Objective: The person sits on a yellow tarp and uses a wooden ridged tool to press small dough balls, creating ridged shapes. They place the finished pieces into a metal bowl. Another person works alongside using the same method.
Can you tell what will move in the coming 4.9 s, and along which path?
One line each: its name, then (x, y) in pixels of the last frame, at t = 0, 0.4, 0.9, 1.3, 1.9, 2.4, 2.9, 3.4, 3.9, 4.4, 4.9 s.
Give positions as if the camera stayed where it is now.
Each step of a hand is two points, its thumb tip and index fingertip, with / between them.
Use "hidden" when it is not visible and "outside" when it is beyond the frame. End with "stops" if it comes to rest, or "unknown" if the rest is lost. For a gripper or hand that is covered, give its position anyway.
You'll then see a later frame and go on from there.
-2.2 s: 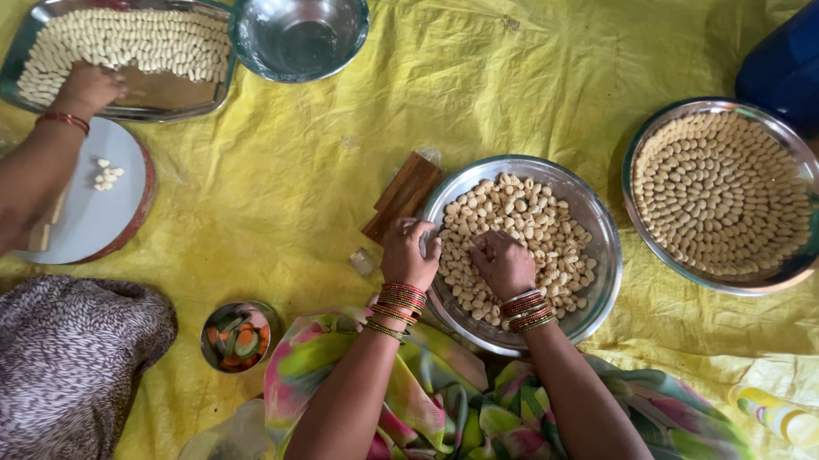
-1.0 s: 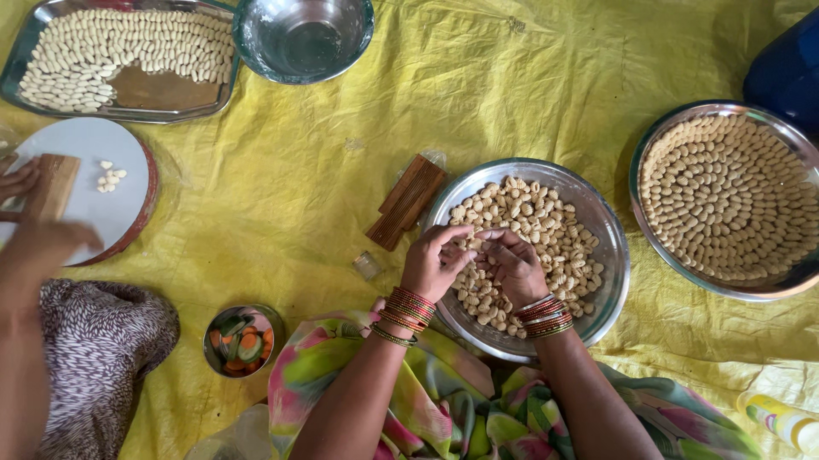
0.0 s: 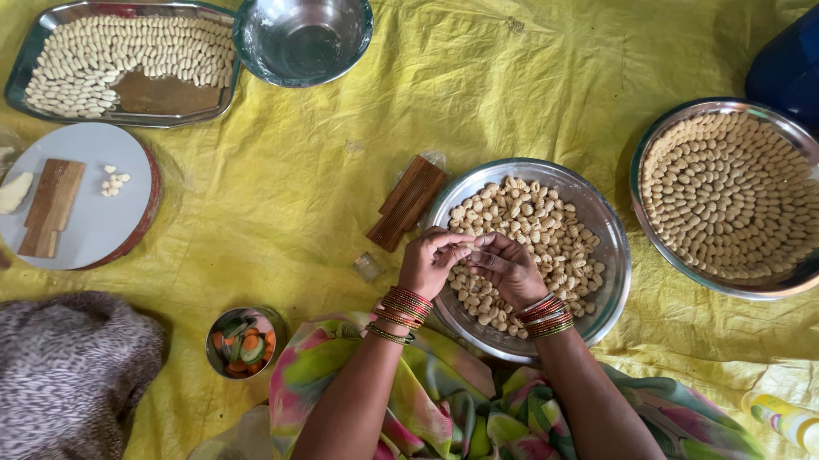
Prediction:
left hand: (467, 248)/(471, 236) (465, 246)/(468, 238) (454, 237)/(456, 231) (478, 272)/(477, 258) (478, 266)/(478, 257) (481, 265)/(481, 258) (477, 264)/(485, 239) (451, 244)/(458, 227) (438, 237)/(439, 225) (442, 236)/(436, 220) (435, 248)/(423, 223)
right hand: (485, 257)/(477, 243) (485, 258)/(477, 247) (490, 252)/(483, 242) (495, 248)/(492, 233) (506, 235)/(504, 225) (601, 200)/(601, 212) (556, 215)/(554, 201) (551, 217)/(557, 206) (531, 208)/(530, 194) (510, 214)/(518, 210) (568, 198)/(572, 196)

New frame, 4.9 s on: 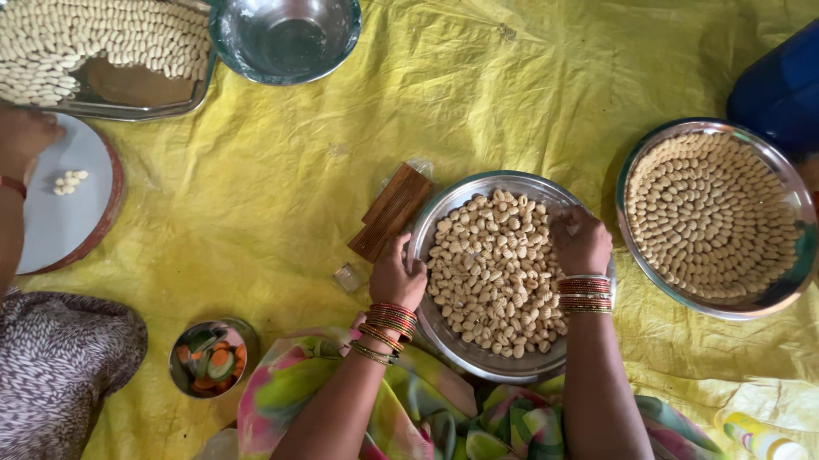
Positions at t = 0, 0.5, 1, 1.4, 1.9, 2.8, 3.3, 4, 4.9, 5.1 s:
right hand: (555, 214)/(559, 212) (515, 226)/(527, 217) (503, 234)/(502, 233) (504, 242)/(518, 216) (506, 248)/(508, 228) (559, 221)/(558, 211) (531, 233)/(538, 221) (623, 197)/(610, 211) (526, 254)/(536, 245) (534, 236)/(542, 229)

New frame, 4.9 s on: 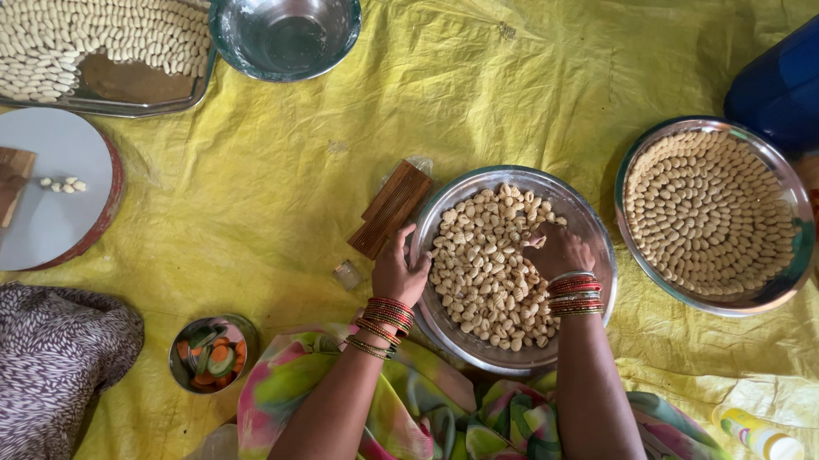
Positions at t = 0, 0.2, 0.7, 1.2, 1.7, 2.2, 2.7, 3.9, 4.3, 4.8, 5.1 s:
left hand: (428, 254)/(412, 224) (428, 255)/(411, 223) (428, 253)/(411, 223) (429, 253)/(411, 223) (428, 254)/(411, 222) (426, 254)/(407, 229) (426, 246)/(394, 214) (422, 249)/(401, 222) stops
right hand: (522, 251)/(532, 242) (530, 233)/(538, 226) (530, 237)/(524, 231) (526, 234)/(529, 221) (510, 242)/(520, 233) (561, 209)/(564, 205) (547, 226)/(550, 214) (535, 251)/(539, 245) (546, 282)/(552, 276) (529, 272)/(538, 260) (530, 264)/(532, 257)

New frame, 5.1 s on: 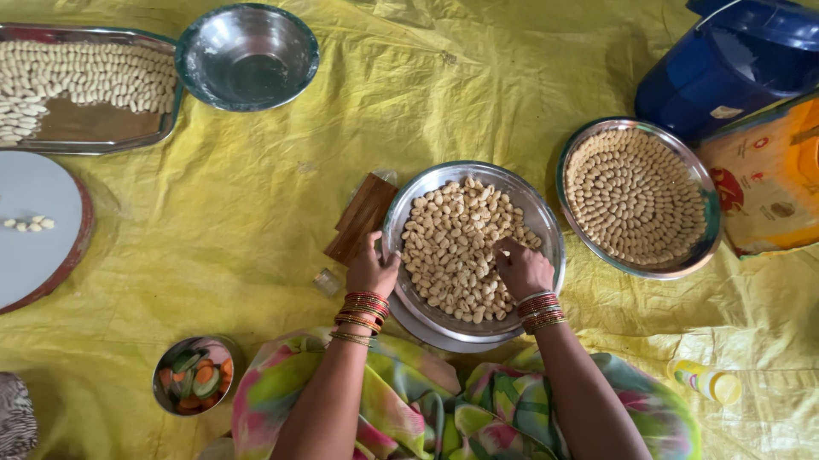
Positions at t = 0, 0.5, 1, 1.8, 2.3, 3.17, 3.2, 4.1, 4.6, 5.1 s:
right hand: (496, 253)/(496, 247) (500, 251)/(501, 250) (508, 242)/(505, 243) (509, 251)/(509, 246) (530, 227)/(529, 219) (492, 261)/(495, 253) (491, 260)/(495, 254) (484, 263)/(493, 262) (510, 245)/(505, 248) (590, 211)/(580, 221)

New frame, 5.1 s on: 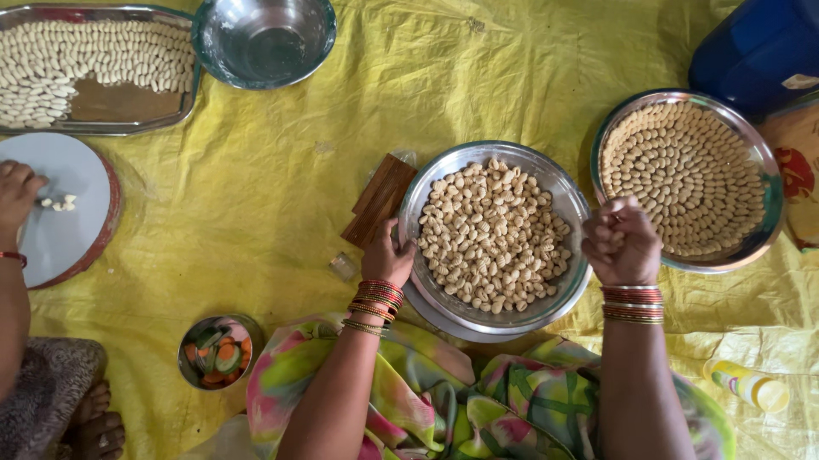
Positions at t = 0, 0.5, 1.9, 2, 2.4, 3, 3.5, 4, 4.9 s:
right hand: (624, 200)/(611, 211) (489, 254)/(490, 243) (573, 230)/(575, 220) (558, 244)/(562, 233) (526, 269)/(537, 260) (535, 262)/(545, 260) (538, 264)/(548, 259) (524, 261)/(538, 259) (497, 251)/(496, 241)

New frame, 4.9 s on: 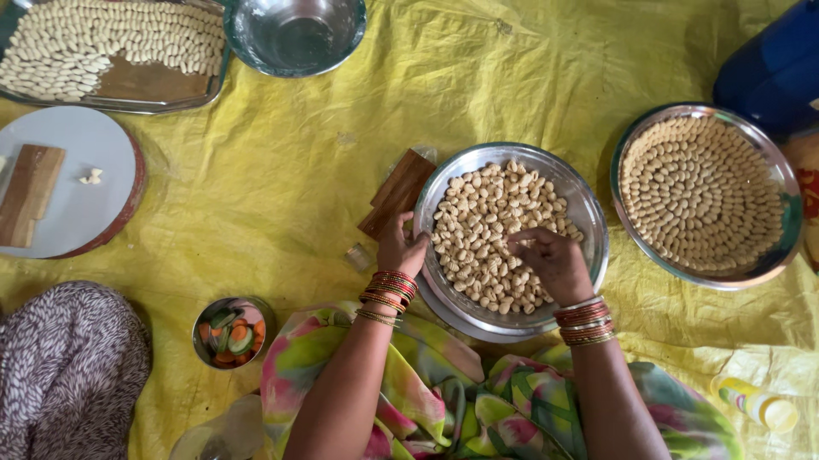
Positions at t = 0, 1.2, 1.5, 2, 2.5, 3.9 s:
left hand: (427, 233)/(409, 213) (455, 241)/(443, 219) (441, 237)/(426, 207) (440, 237)/(422, 206) (440, 238)/(423, 207) (440, 236)/(416, 208)
right hand: (516, 249)/(515, 239) (516, 274)/(517, 260) (520, 267)/(525, 260) (514, 270)/(517, 260) (583, 230)/(586, 221) (556, 260)/(569, 258)

